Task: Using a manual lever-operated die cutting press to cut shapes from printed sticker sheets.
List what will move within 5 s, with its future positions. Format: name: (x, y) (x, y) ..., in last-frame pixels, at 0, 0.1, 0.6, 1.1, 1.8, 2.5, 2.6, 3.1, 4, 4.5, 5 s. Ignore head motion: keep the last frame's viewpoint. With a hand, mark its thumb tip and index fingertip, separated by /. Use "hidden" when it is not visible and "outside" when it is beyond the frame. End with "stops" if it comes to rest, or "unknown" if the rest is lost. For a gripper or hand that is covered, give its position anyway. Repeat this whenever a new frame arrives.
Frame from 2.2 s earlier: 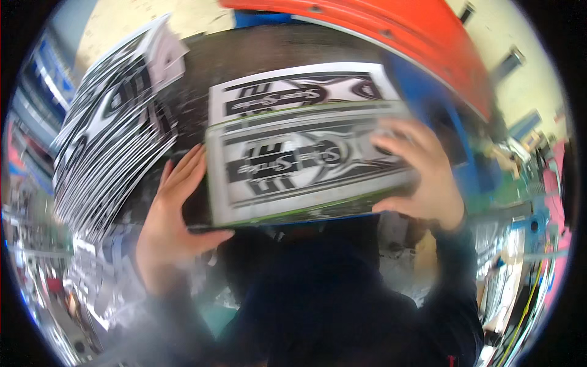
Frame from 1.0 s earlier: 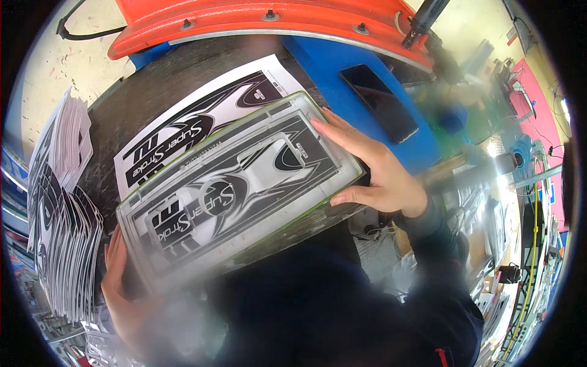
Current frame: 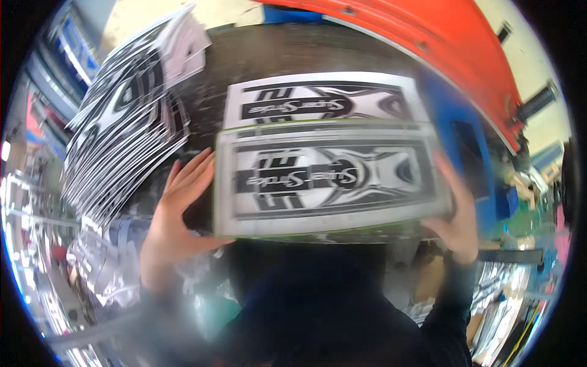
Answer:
orange press swing head with handles: (436, 39) (436, 39) (436, 39) (436, 39) (408, 6) (431, 84) (450, 108) (348, 97) (362, 88) (414, 70) (418, 21)
left hand: (226, 236)/(219, 158) (226, 236)/(218, 158) (227, 240)/(219, 160) (222, 242)/(216, 161) (189, 202)/(175, 138) unknown
right hand: (422, 225)/(438, 157) (423, 224)/(439, 155) (421, 222)/(438, 153) (498, 158)/(507, 126) (530, 90)/(525, 94) (505, 193)/(545, 114) unknown

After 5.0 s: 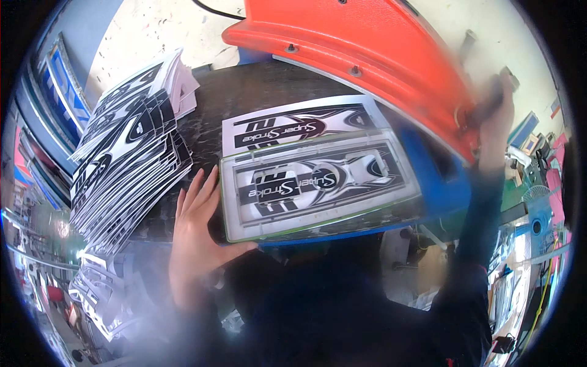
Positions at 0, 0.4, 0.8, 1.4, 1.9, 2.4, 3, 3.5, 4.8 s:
clear cutting die with green edge: (316, 183) (316, 183) (311, 186) (315, 119) (445, 88) (446, 72) (450, 74) (332, 128) (317, 174)
printed sticker sheet with white border: (303, 131) (303, 131) (303, 131) (303, 131) (303, 131) (303, 131) (321, 166) (332, 241) (332, 241)
cut-out SuperStroke sticker: hidden hidden hidden (312, 191) (329, 217) (116, 149) (123, 135) stops
left hand: (247, 245)/(224, 178) (245, 245)/(226, 177) (247, 252)/(218, 181) (252, 198)/(236, 142) (268, 253)/(281, 245) (59, 177)/(43, 171) (323, 214)/(317, 158) (257, 219)/(249, 167) unknown
right hand: (503, 76)/(493, 80) (486, 62)/(485, 67) (384, 187)/(395, 143) (393, 198)/(394, 160) (447, 162)/(419, 141) (459, 159)/(433, 137) (465, 165)/(448, 140) (392, 187)/(410, 150) (359, 212)/(369, 172)

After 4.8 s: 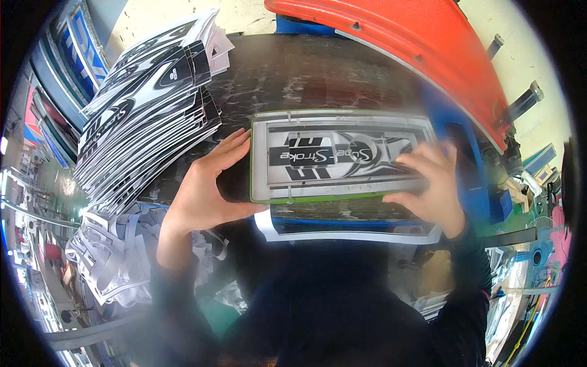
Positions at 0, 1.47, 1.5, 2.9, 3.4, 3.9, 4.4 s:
clear cutting die with green edge: (344, 156) (370, 156) (369, 156) (346, 157) (347, 157) (356, 153) (345, 154)
orange press swing head with handles: (422, 44) (422, 44) (422, 44) (422, 44) (422, 44) (414, 33) (411, 23)
right hand: (387, 202)/(403, 163) (417, 200)/(431, 146) (417, 200)/(431, 146) (423, 203)/(433, 150) (424, 203)/(435, 150) (527, 101)/(526, 96) (523, 96)/(520, 100)

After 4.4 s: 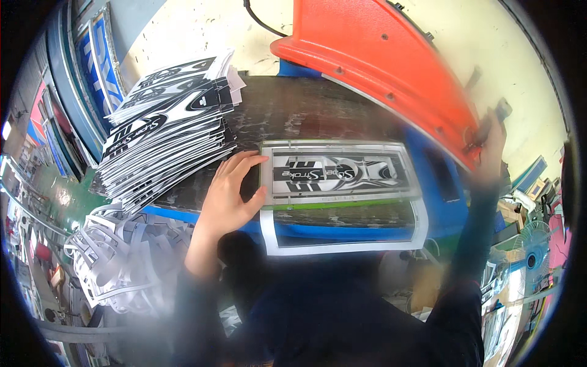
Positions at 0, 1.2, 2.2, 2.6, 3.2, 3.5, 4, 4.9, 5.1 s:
clear cutting die with green edge: (339, 173) (339, 173) (339, 173) (339, 173) (339, 173) (339, 173) (339, 173) (331, 168) (333, 152)
orange press swing head with handles: (390, 64) (353, 116) (341, 128) (378, 125) (375, 85) (387, 68) (392, 73) stops
left hand: (260, 192)/(262, 157) (273, 106)/(246, 46) (165, 174)/(139, 117) (275, 204)/(249, 148) (271, 220)/(258, 160) (273, 220)/(262, 165) (269, 221)/(263, 162) (266, 221)/(261, 158) (270, 215)/(258, 151)
right hand: (489, 109)/(487, 114) (475, 114)/(494, 102) (468, 118)/(491, 101) (487, 113)/(505, 101) (513, 135)/(486, 109) (507, 120)/(495, 116) (493, 114)/(494, 116) (373, 214)/(386, 180) (383, 205)/(394, 174)

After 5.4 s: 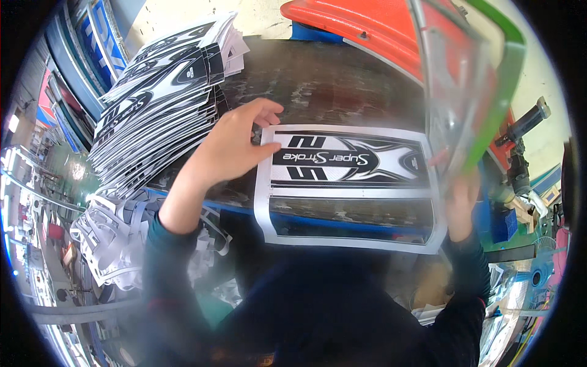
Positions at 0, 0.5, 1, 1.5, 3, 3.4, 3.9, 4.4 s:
clear cutting die with green edge: (468, 87) (490, 98) (485, 83) (489, 86) (504, 111) (533, 145) (458, 99) (359, 154)
printed sticker sheet with white border: (350, 193) (350, 193) (350, 193) (319, 203) hidden hidden hidden hidden
cut-out SuperStroke sticker: (349, 161) (355, 160) (143, 90) (162, 80) stops
printed sticker sheet with white border: hidden hidden hidden hidden (217, 2) (335, 135) (347, 114) (347, 114)
left hand: (276, 147)/(279, 108) (288, 163)/(291, 157) (85, 111)/(75, 107) (223, 208)/(232, 192) outside (337, 196)/(365, 185) (331, 201)/(343, 144) (264, 202)/(265, 132)
right hand: (463, 179)/(443, 149) (475, 176)/(454, 142) (481, 172)/(464, 145) (488, 175)/(470, 150) (477, 191)/(464, 161) (504, 206)/(494, 172) (470, 194)/(481, 167) (399, 202)/(420, 165)

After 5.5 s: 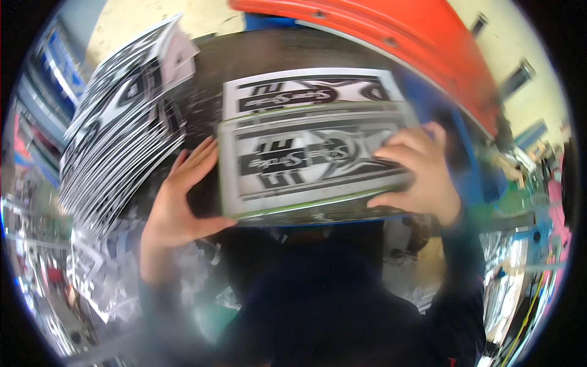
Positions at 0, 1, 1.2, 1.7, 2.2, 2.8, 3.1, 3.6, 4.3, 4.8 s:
clear cutting die with green edge: (319, 161) (329, 160) (350, 155) (350, 154) (345, 154) (318, 155) (318, 155) (319, 154) (329, 159) (329, 159)
orange press swing head with handles: (390, 32) (390, 32) (390, 32) (390, 32) (390, 32) (390, 32) (390, 32) (390, 32) (387, 11) (382, 8)
left hand: (226, 222)/(221, 145) (236, 227)/(203, 149) (235, 232)/(206, 150) (228, 232)/(201, 149) (236, 228)/(207, 151) (233, 229)/(225, 147) (233, 230)/(224, 147) (234, 231)/(227, 149) (223, 193)/(201, 129) (237, 205)/(209, 133)

